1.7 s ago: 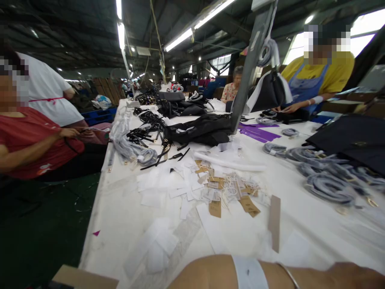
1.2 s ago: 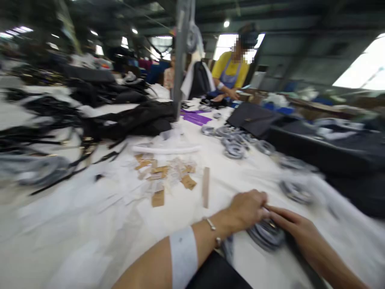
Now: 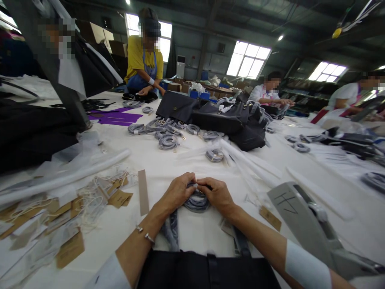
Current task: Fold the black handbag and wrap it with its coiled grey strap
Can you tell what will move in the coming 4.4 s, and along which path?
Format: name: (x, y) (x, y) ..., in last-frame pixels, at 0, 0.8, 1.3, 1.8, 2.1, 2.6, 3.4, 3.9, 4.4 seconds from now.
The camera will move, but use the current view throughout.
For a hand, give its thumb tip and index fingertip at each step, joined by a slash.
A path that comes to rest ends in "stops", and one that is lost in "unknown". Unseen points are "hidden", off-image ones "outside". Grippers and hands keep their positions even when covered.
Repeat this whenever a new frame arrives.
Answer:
small piece of clear tape: hidden (364, 259) outside (272, 221) (214, 193) (197, 183) hidden hidden hidden
left hand: (193, 187)/(196, 185) (198, 184)/(195, 181) (197, 184)/(195, 180) (195, 185)/(195, 184) (195, 185)/(195, 185) (194, 185)/(195, 186) (194, 186)/(198, 182) (192, 186)/(192, 178) (193, 188)/(196, 176)
right hand: (200, 187)/(196, 183) (364, 248)/(349, 249) outside unknown

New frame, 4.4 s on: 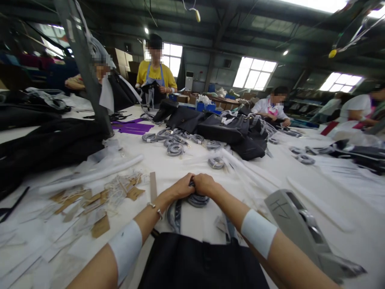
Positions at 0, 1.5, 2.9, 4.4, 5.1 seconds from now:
black handbag: (202, 263) outside outside outside outside
coiled grey strap: (197, 196) (205, 218) stops
left hand: (194, 188)/(197, 178) outside outside outside outside/(233, 287)
right hand: (196, 186)/(194, 182) outside outside outside outside

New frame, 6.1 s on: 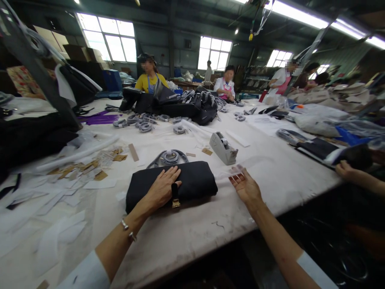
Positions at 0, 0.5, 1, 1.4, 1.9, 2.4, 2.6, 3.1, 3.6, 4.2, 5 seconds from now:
translucent white wrapping strip: (235, 176) (230, 176) (234, 185) (233, 185) (165, 172) (162, 193) (151, 198) (163, 204) (157, 202) (156, 199) hidden
right hand: (243, 168)/(240, 168) (225, 169)/(228, 173) (223, 179)/(225, 175) (227, 175)/(225, 178) (190, 176)/(189, 177) (180, 185)/(172, 184) (179, 188)/(172, 187) (181, 189)/(176, 185) (181, 192)/(169, 186) (164, 199)/(157, 190) unknown

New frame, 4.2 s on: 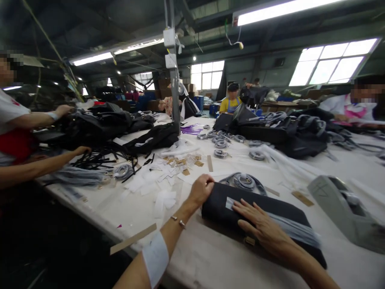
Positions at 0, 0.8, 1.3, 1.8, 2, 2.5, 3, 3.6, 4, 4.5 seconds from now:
translucent white wrapping strip: (277, 222) hidden hidden (255, 213) (274, 224) (277, 226) (275, 222) stops
left hand: (212, 184)/(215, 184) (199, 207)/(202, 196) (204, 214)/(202, 197) (188, 193)/(188, 185) (176, 181)/(176, 179) (203, 195)/(205, 194) (200, 199)/(202, 199) (177, 200)/(180, 202) (164, 197)/(169, 203) (160, 199)/(156, 203)

